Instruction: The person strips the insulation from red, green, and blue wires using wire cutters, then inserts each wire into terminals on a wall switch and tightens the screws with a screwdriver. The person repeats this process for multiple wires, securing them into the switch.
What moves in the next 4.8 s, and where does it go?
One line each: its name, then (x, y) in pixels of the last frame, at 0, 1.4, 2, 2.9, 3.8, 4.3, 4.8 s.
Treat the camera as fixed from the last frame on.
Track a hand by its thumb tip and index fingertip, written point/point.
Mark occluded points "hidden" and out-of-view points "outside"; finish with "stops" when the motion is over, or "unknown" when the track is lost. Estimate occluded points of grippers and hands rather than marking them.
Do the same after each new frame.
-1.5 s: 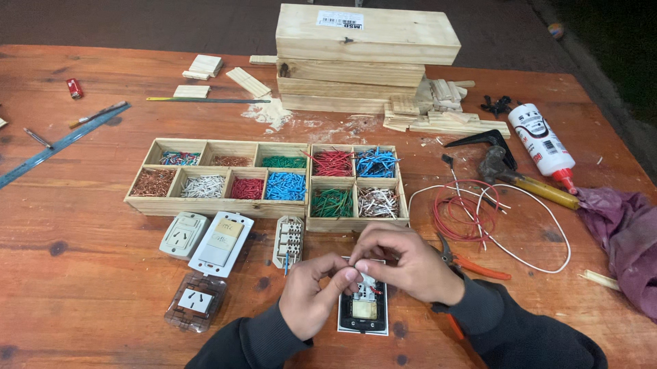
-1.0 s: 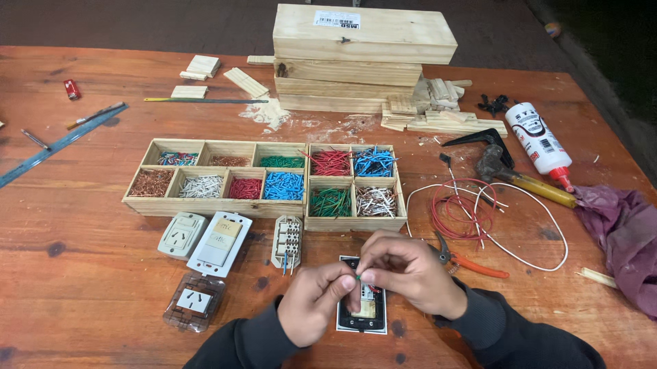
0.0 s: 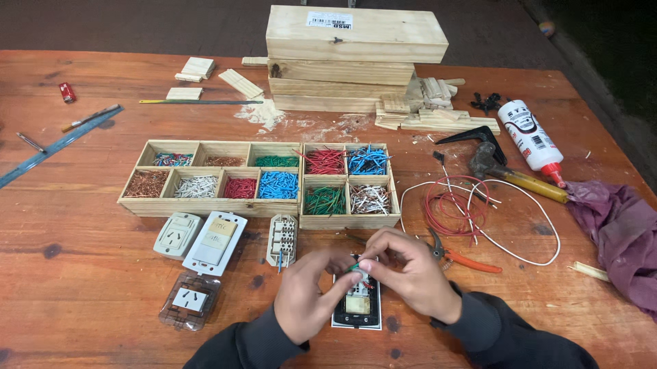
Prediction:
short green wire: (354, 268) (356, 273) (359, 276) (355, 269) (364, 279) (384, 306) (381, 296)
left hand: (358, 274)/(353, 266) (354, 275)/(364, 286) (358, 278)/(367, 289) (359, 277)/(361, 272) (368, 285)/(365, 276) (356, 343)/(359, 258) (359, 323)/(357, 278)
right hand: (360, 263)/(369, 267) (377, 262)/(369, 255) (365, 270)/(362, 269) (365, 281)/(362, 263) (374, 284)/(376, 276) (389, 310)/(392, 307) (387, 300)/(386, 294)

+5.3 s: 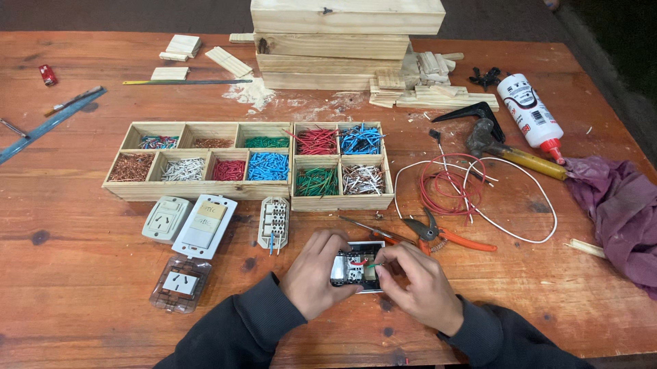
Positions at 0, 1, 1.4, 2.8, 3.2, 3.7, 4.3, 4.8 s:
black and white wall switch: (356, 268) (356, 265) (356, 266) (359, 273) (358, 261) (352, 255) (346, 260) (339, 254)
short green wire: (372, 266) (368, 268) (368, 268) (367, 262) (360, 256) (351, 249) (340, 241) hidden
left hand: (360, 291)/(348, 254) (362, 287)/(347, 255) (362, 287)/(348, 254) (369, 291)/(352, 259) (365, 282)/(351, 246) (351, 260)/(354, 224) (348, 247)/(356, 223) (339, 239)/(345, 214)
right hand: (380, 268)/(381, 263) (372, 271)/(376, 267) (372, 270)/(377, 268) (371, 259)/(364, 260) (377, 256)/(371, 243) (377, 262)/(371, 233) (373, 260)/(365, 233) (404, 232)/(401, 223)

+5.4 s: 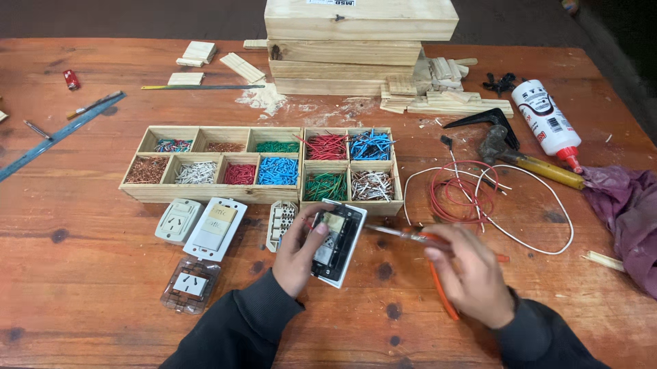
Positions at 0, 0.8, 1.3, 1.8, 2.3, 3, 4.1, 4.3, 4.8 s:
black and white wall switch: (335, 243) (341, 244) (343, 245) (342, 245) (342, 245) (339, 242) (348, 252) (343, 249) (339, 246)
orange-handled tester screwdriver: (410, 237) (391, 246) (395, 244) (395, 241) (396, 242) (393, 240) (398, 239) (393, 242) (391, 241)
left hand: (324, 226)/(333, 210) (332, 233)/(336, 210) (339, 239)/(338, 210) (341, 240)/(337, 209) (340, 239)/(337, 209) (339, 239)/(331, 207) (344, 247)/(342, 216) (339, 243)/(336, 215) (337, 239)/(332, 214)
right hand: (430, 252)/(428, 232) (419, 263)/(414, 242) (423, 257)/(422, 228) (426, 251)/(425, 228) (426, 245)/(418, 241) (423, 244)/(416, 226) (429, 243)/(427, 232) (427, 252)/(422, 237) (423, 247)/(416, 237)

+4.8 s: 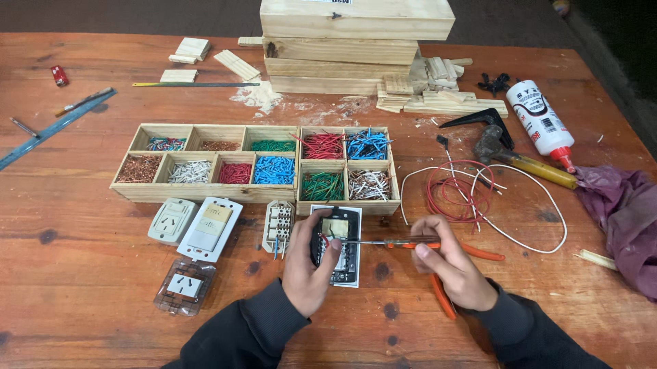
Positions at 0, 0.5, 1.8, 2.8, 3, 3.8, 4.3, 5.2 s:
right hand: (420, 247)/(413, 237) (419, 241)/(414, 239) (414, 247)/(411, 230) (408, 239)/(415, 258) (404, 252)/(397, 239) (415, 240)/(413, 238) (416, 242)/(411, 238) (414, 244)/(404, 240)

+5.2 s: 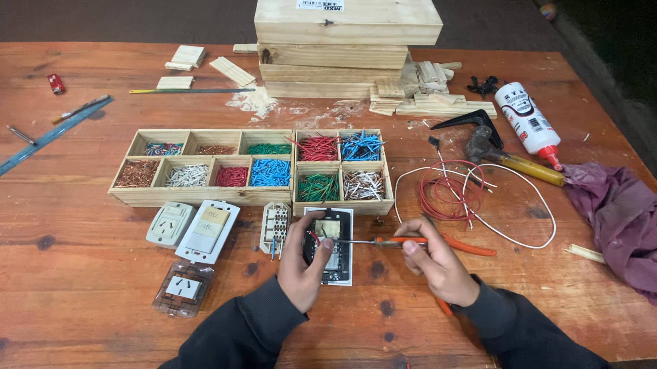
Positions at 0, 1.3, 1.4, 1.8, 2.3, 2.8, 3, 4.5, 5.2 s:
black and white wall switch: (330, 246) (330, 246) (333, 247) (337, 254) (335, 252) (335, 253) (335, 253) (336, 253) (354, 271)
short green wire: (323, 234) (327, 243) (332, 245) (334, 249) (331, 246) (332, 245) (332, 245) (332, 245) (353, 268)
orange-handled tester screwdriver: (381, 241) (383, 243) (385, 241) (387, 239) (384, 242) (386, 241) (385, 244) (385, 245) (400, 232)
left hand: (326, 238)/(322, 214) (331, 246)/(320, 214) (339, 252)/(321, 216) (346, 259)/(328, 220) (342, 254)/(323, 218) (342, 254)/(324, 220) (342, 255)/(325, 219) (342, 254)/(326, 222) (361, 285)/(349, 248)
right hand: (407, 242)/(397, 239) (406, 238)/(400, 246) (412, 236)/(403, 236) (415, 236)/(406, 235) (411, 243)/(401, 237) (409, 240)/(406, 240) (407, 237)/(409, 248) (404, 237)/(409, 254) (405, 239)/(410, 231)

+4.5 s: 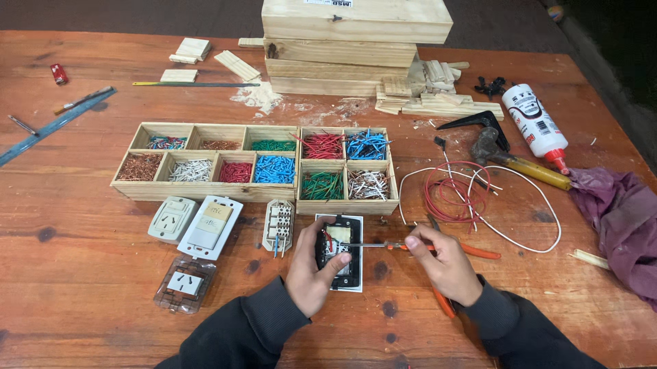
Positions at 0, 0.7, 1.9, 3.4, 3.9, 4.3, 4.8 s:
black and white wall switch: (339, 252) (357, 270) (353, 279) stops
short green wire: (336, 244) (356, 267) (353, 273) stops
orange-handled tester screwdriver: (389, 245) (404, 233) (382, 236) stops
left hand: (346, 253)/(330, 221) (364, 285)/(353, 247) (332, 249)/(336, 246) (347, 222)/(355, 222) (341, 222)/(350, 226) (343, 227)/(351, 231) (342, 227)/(350, 233)
right hand: (409, 238)/(414, 255) (410, 240)/(415, 232) (378, 295)/(388, 285) (387, 203)/(388, 201) (369, 152)/(363, 152) (364, 157)/(359, 162) (363, 159)/(361, 160)

